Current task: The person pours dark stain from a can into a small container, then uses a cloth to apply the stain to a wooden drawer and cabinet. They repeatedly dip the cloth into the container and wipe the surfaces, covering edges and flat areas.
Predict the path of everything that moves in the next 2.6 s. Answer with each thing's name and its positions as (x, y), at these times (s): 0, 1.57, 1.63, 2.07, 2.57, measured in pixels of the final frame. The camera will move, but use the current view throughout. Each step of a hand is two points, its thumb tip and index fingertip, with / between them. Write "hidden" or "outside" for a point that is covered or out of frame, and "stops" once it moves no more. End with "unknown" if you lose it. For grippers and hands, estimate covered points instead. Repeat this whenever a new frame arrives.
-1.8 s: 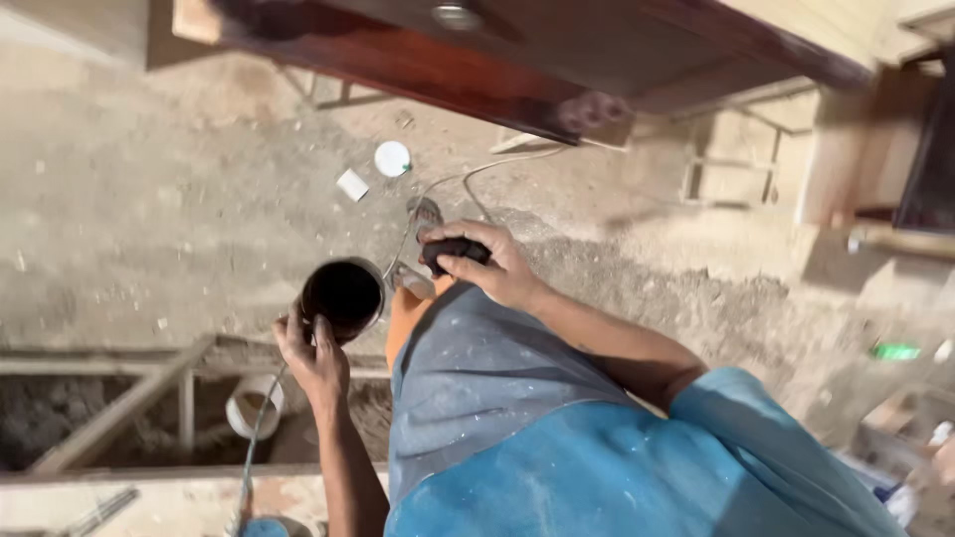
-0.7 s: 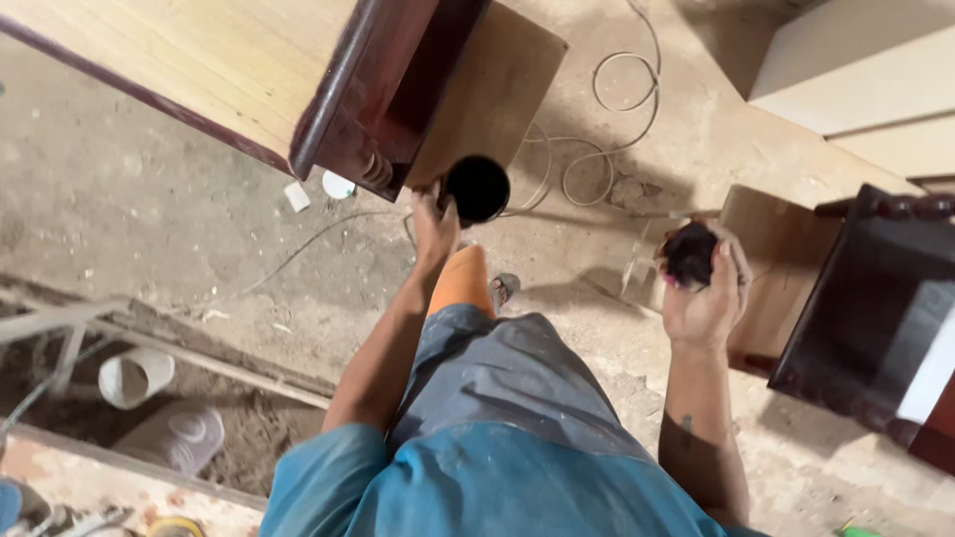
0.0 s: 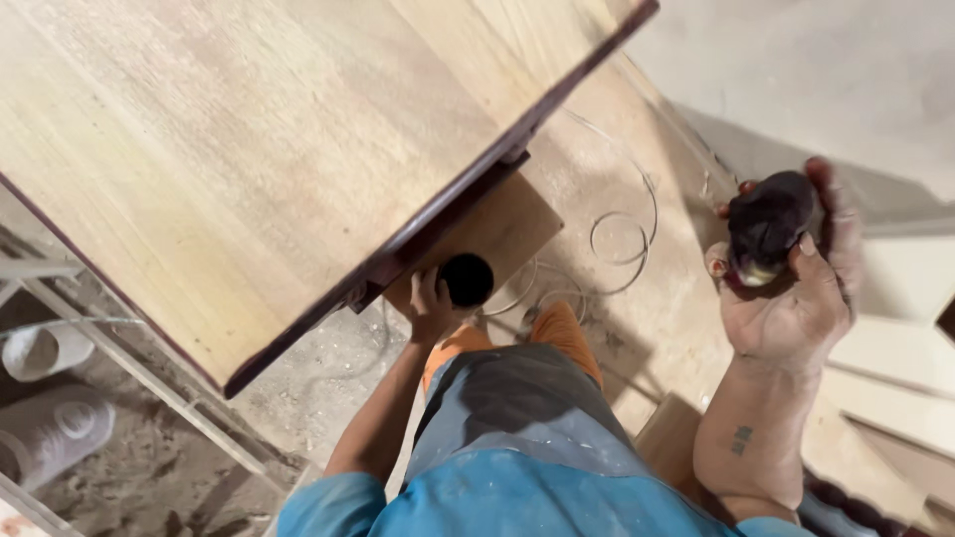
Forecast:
dark stain-soaked cloth: (768, 227) hidden hidden hidden outside
left hand: (445, 276)/(437, 261) (548, 310)/(536, 311) (554, 300)/(543, 301) (623, 275)/(617, 278) (570, 271)/(560, 276)

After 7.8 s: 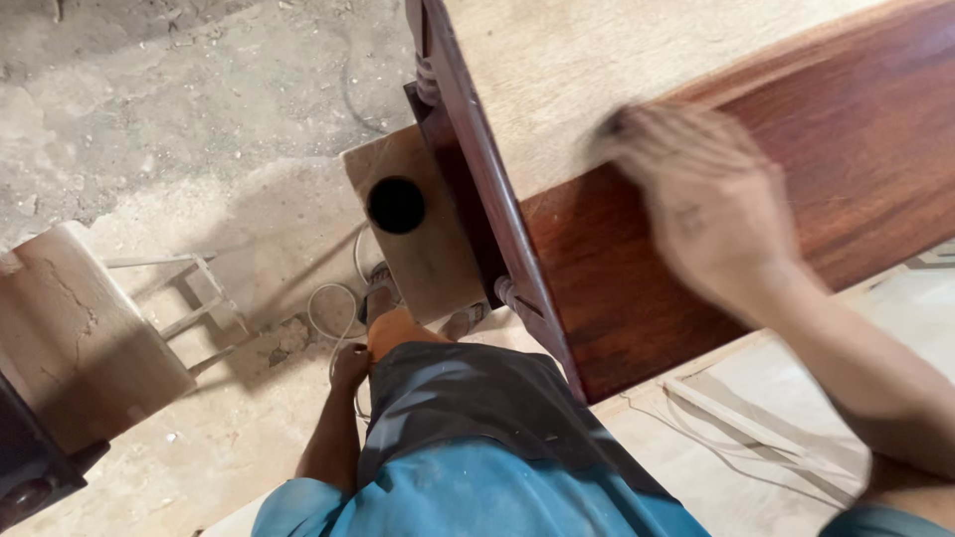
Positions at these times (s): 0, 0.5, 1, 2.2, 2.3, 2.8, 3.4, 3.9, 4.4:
dark stain-soaked cloth: (613, 128) outside hidden (658, 30) (602, 60) (583, 47) (554, 27) outside outside
left hand: (375, 341)/(370, 335) (376, 322)/(374, 313) (365, 359)/(367, 353) (360, 341)/(362, 343) (361, 336)/(362, 334) (362, 307)/(362, 300) (353, 332)/(352, 327) (352, 316)/(352, 309) (338, 339)/(341, 334)
right hand: (671, 158)/(632, 145) (879, 46)/(838, 17) unknown

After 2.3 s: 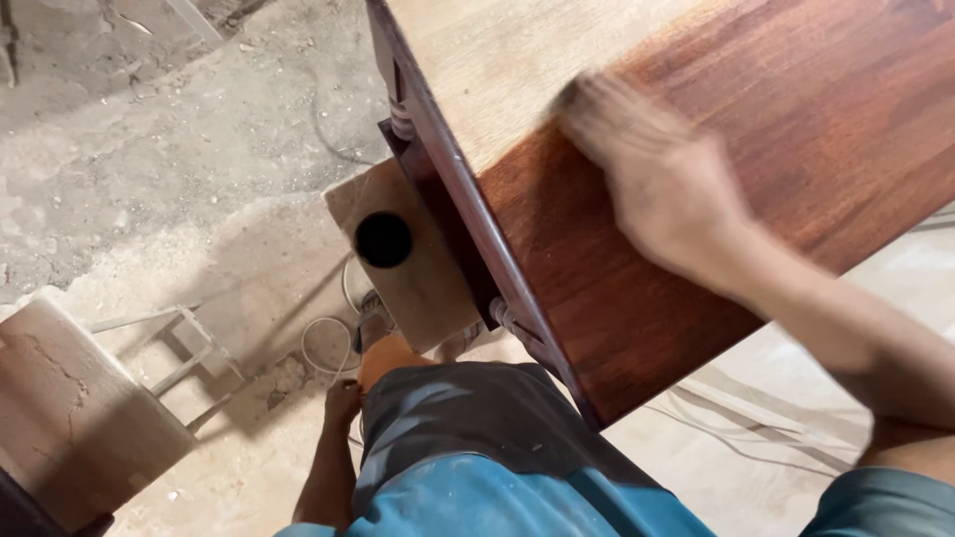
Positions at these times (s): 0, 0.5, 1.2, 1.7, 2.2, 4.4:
dark stain-soaked cloth: (570, 97) (552, 90) (524, 78) outside outside hidden
left hand: (362, 371)/(363, 369) (360, 343)/(359, 336) (354, 368)/(352, 363) (351, 353)/(350, 345) (340, 377)/(341, 371) (314, 367)/(321, 367)
right hand: (641, 153)/(596, 118) (824, 30)/(790, 3) (586, 100)/(531, 88) outside outside outside

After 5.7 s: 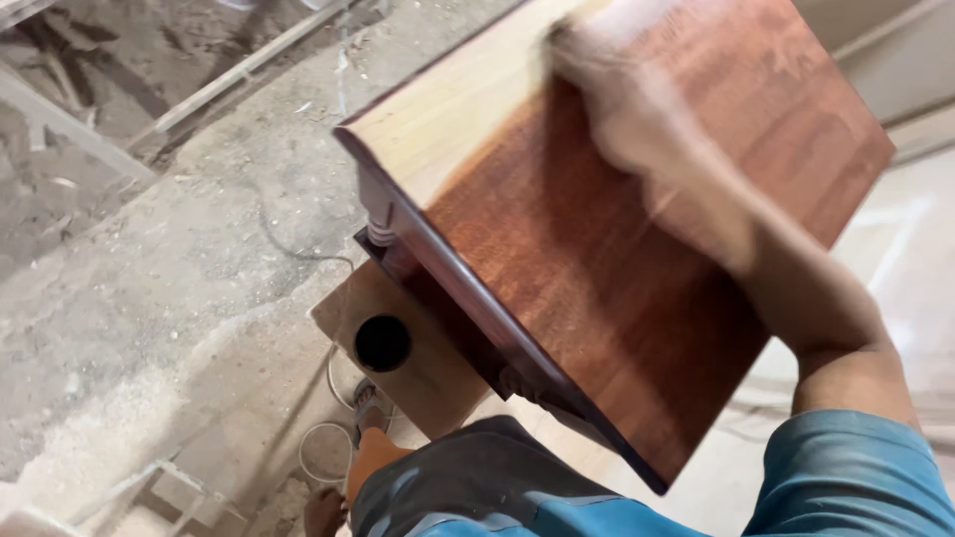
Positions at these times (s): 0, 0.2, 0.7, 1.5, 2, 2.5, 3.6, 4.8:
dark stain-soaked cloth: (563, 37) (385, 211) (400, 195) (421, 174) (526, 62) outside outside hidden
left hand: (346, 471)/(343, 468) (331, 417)/(329, 409) (335, 473)/(332, 466) (318, 419)/(315, 413) (313, 422)/(310, 416) (312, 438)/(313, 435) (317, 432)/(317, 432) (307, 434)/(307, 431)
right hand: (622, 98)/(560, 65) (441, 228)/(358, 222) unknown

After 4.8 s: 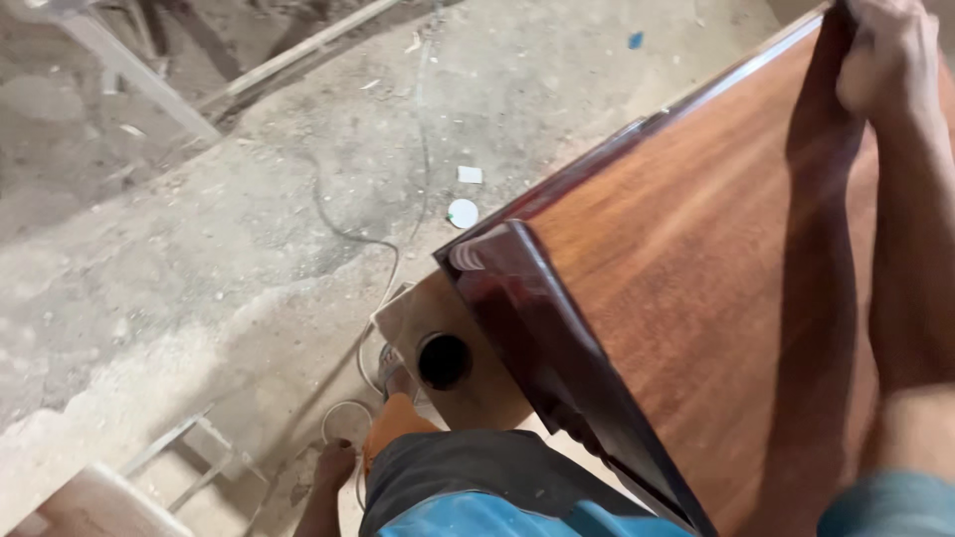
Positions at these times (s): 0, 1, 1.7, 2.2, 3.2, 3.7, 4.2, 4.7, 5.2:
dark stain-soaked cloth: hidden hidden outside (554, 497) hidden hidden hidden hidden hidden
left hand: (359, 433)/(357, 427) (360, 415)/(359, 408) (388, 445)/(388, 433) (397, 507)/(394, 491) outside outside/(312, 528) (312, 516)/(312, 502) stops

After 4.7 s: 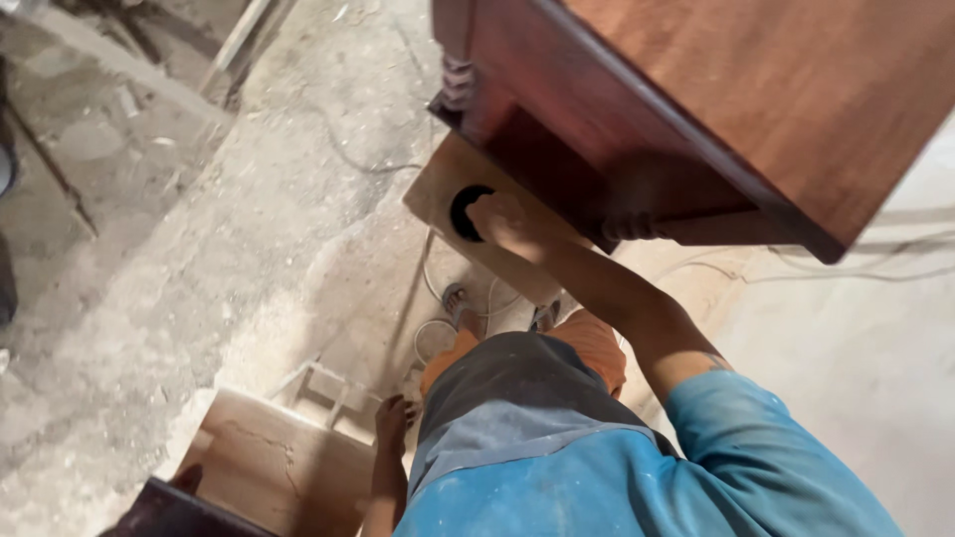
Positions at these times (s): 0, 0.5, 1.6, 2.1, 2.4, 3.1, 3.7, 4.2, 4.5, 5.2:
dark stain-soaked cloth: hidden hidden hidden hidden hidden hidden (588, 285) (915, 231) outside outside
left hand: (406, 388)/(407, 381) (412, 389)/(412, 382) (416, 389)/(415, 382) (411, 375)/(411, 369) (411, 370)/(410, 363) (412, 364)/(413, 358) (414, 307)/(415, 298) (604, 214)/(593, 179) (722, 217)/(651, 164) (725, 202)/(628, 163)
right hand: (477, 220)/(481, 216) (481, 210)/(486, 211) (479, 207)/(475, 196) (476, 217)/(472, 207) (475, 218)/(471, 206) (476, 214)/(465, 200) (583, 289)/(578, 268) (937, 233)/(920, 199) outside outside

